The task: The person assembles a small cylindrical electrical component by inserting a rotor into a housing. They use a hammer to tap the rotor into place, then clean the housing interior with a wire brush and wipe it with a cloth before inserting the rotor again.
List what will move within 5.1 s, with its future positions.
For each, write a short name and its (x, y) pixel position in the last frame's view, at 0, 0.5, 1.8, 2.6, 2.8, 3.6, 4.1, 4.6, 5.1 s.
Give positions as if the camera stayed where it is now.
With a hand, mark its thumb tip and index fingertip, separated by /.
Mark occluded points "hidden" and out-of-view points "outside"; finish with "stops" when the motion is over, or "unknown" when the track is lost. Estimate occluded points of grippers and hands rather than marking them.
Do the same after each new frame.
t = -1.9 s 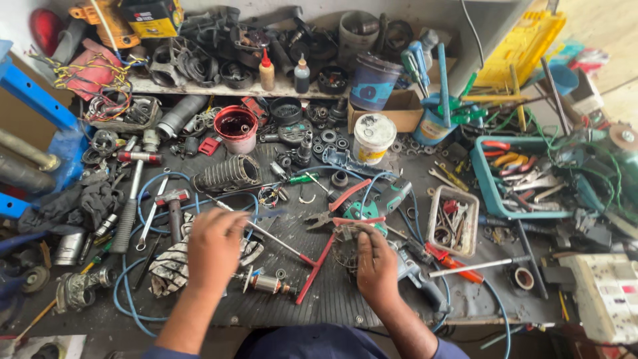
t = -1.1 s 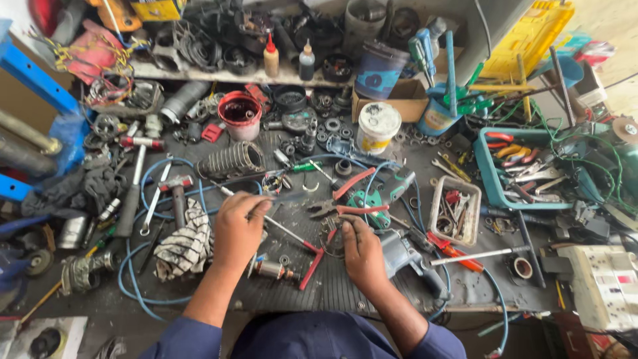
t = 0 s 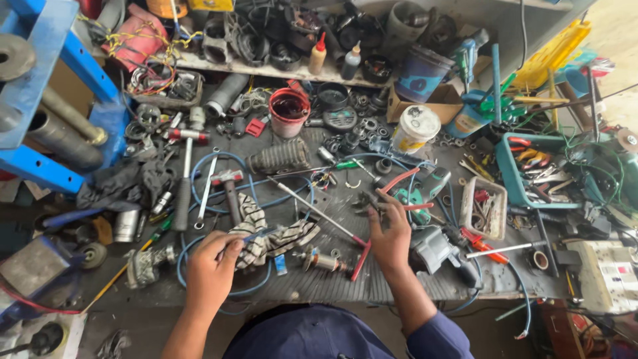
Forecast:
black-and-white striped cloth: (267, 235) (267, 235) (267, 235) (322, 259) (362, 253) (381, 238) (387, 254) (388, 232) (409, 235)
black plastic baffle ring: (367, 204) (356, 215) (336, 273) (362, 260) (375, 252) (387, 256) (383, 260) (389, 234) (387, 229)
thin blue hacksaw blade: (255, 236) (222, 250) (234, 179) (233, 166) stops
left hand: (241, 242)/(241, 236) (208, 260)/(213, 251) (241, 209)/(239, 191) (327, 235)/(337, 227) (358, 250)/(365, 235) (368, 233)/(371, 215) (359, 243)/(363, 236) (351, 224)/(345, 215) (377, 241)/(373, 230)
right hand: (372, 210)/(377, 206) (361, 219)/(363, 210) (347, 270)/(345, 261) (376, 256)/(368, 247) (368, 254)/(366, 246) (396, 249)/(389, 243) (391, 252)/(383, 249) (401, 236)/(400, 231) (385, 241)/(390, 232)

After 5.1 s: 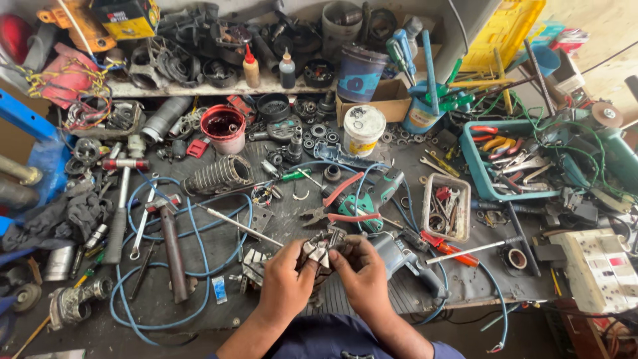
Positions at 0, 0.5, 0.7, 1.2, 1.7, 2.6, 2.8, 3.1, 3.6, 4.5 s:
black-and-white striped cloth: (315, 253) (307, 268) (301, 258) (254, 232) stops
grey power tool motor housing: (392, 255) (392, 255) (392, 255) (392, 255) (370, 269) (353, 260) (353, 258) (353, 259) (352, 257) (359, 257)
black plastic baffle ring: (334, 242) (331, 270) (327, 251) (326, 258) (294, 254) (352, 252) (352, 251) (352, 252) (352, 249) (358, 254)
left hand: (316, 257)/(312, 245) (305, 257)/(293, 260) (288, 237)/(294, 233) (318, 263)/(316, 243) (303, 249)/(307, 244) (345, 282)/(354, 258) (349, 287)/(355, 258) (349, 285)/(358, 264) (357, 281)/(356, 262) (345, 262)/(343, 244)
right hand: (332, 255)/(338, 245) (323, 290)/(322, 275) (328, 264)/(321, 263) (338, 270)/(344, 263) (371, 299)/(361, 245) (345, 286)/(356, 232) (346, 287)/(358, 232) (346, 287)/(358, 233) (342, 290)/(358, 231) (349, 284)/(361, 230)

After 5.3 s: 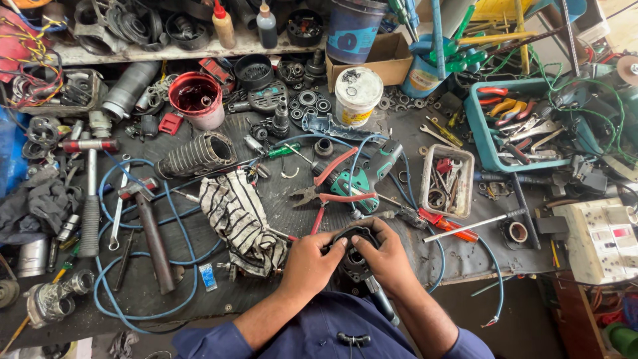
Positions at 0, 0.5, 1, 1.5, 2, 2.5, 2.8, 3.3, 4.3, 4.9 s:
grey power tool motor housing: (357, 251) (369, 245) (371, 241) (370, 240) (369, 240) (365, 242) (363, 240) (371, 240) (340, 265) (346, 263)
black plastic baffle ring: (356, 242) (372, 238) (372, 234) (372, 232) (370, 232) (365, 235) (363, 234) (370, 235) (340, 263) (347, 262)
small dark grey rag: hidden (340, 247) (344, 260) (335, 255) (337, 262) (307, 295) (258, 329) (145, 230) hidden hidden
left hand: (344, 242)/(345, 233) (328, 236)/(342, 234) (347, 270)/(345, 268) (323, 251)/(326, 255) (325, 263)/(323, 268) (307, 289)/(314, 286) (260, 334)/(269, 329) (145, 218)/(156, 226) (324, 261)/(337, 233) (332, 258)/(351, 235)
right hand: (355, 239)/(353, 228) (370, 226)/(366, 216) (370, 221)/(366, 211) (369, 218)/(366, 208) (368, 219)/(365, 208) (363, 221)/(362, 210) (360, 223)/(359, 212) (367, 223)/(368, 210) (346, 272)/(356, 250) (361, 273)/(358, 247)

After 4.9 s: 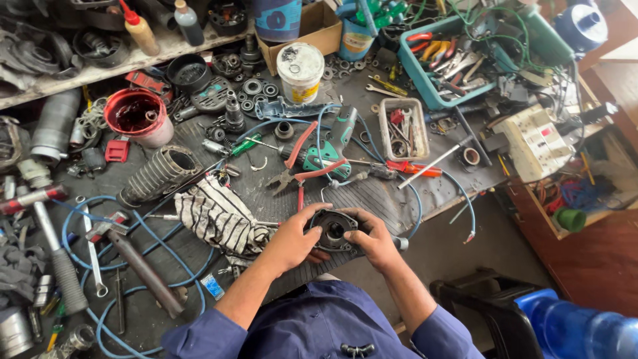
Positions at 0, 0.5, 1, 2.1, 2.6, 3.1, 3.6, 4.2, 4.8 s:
black-and-white striped cloth: (221, 217) (221, 217) (221, 217) (221, 217) (221, 217) (221, 217) (212, 210) (225, 224) (35, 230)
left hand: (320, 231)/(331, 205) (330, 243)/(324, 198) (319, 235)/(320, 210) (317, 236)/(317, 204) (319, 236)/(318, 204) (316, 248)/(322, 214) (267, 255)/(250, 217) (234, 245)/(223, 230) (230, 284)/(208, 244)
right hand: (350, 236)/(340, 214) (341, 215)/(335, 209) (327, 225)/(325, 218) (344, 256)/(337, 209) (343, 255)/(334, 208) (346, 260)/(331, 218) (339, 247)/(338, 209) stops

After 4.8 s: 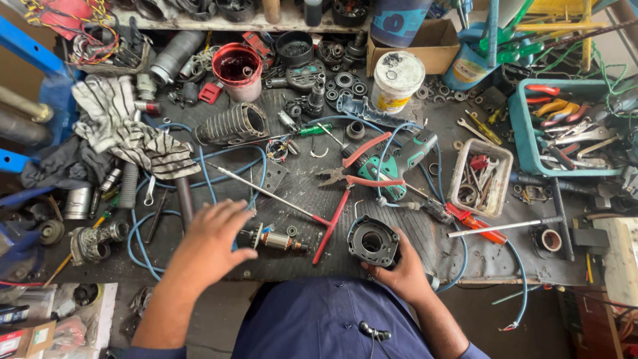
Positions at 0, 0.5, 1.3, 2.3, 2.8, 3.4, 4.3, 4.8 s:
motor rotor with fan: (276, 240) (284, 242) (288, 229) (260, 212) (265, 220) (271, 230) stops
grey power tool motor housing: (373, 242) (343, 245) (346, 232) (343, 237) (345, 230) (353, 219) (367, 237) (362, 239)
black plastic baffle ring: (372, 241) (341, 244) (344, 230) (341, 236) (343, 229) (343, 217) (366, 235) (362, 231)
left hand: (251, 248)/(249, 203) (265, 260)/(271, 224) (272, 251)/(268, 208) (310, 243)/(323, 234) (316, 235)/(326, 226) (325, 233)/(333, 214) (339, 254)/(335, 219) (346, 237)/(355, 205)
right hand: (364, 266)/(378, 230) (348, 264)/(350, 224) (348, 256)/(352, 213) (340, 265)/(354, 217) (341, 255)/(357, 206) (364, 246)/(368, 189) (352, 254)/(386, 211) (358, 239)/(369, 199)

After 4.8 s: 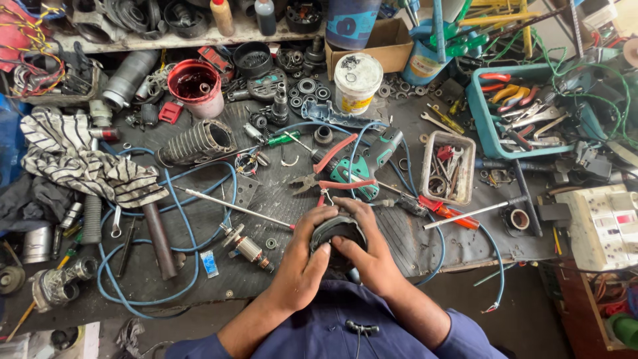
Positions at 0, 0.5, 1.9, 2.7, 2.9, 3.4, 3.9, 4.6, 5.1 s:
motor rotor with fan: (248, 248) (248, 248) (248, 248) (248, 248) (248, 248) (248, 248) (249, 250) (233, 256) (298, 259)
grey power tool motor housing: (339, 244) (352, 250) (353, 252) (351, 230) (343, 222) (341, 225) (312, 259) (326, 249) (322, 254)
black plastic baffle ring: (338, 236) (352, 240) (353, 243) (351, 228) (343, 221) (341, 224) (311, 258) (325, 248) (319, 252)
left hand: (322, 245)/(328, 212) (343, 244)/(352, 218) (345, 247)/(358, 226) (329, 217)/(350, 199) (300, 206)/(340, 192) (295, 226)/(323, 193) (235, 268)/(244, 230) (233, 275)/(246, 238) (294, 284)/(290, 234)
right hand: (335, 244)/(342, 203) (355, 240)/(345, 204) (359, 243)/(348, 214) (401, 219)/(355, 194) (409, 231)/(352, 199) (317, 245)/(360, 208) (315, 283)/(315, 235) (321, 278)/(332, 226) (319, 281)/(317, 227)

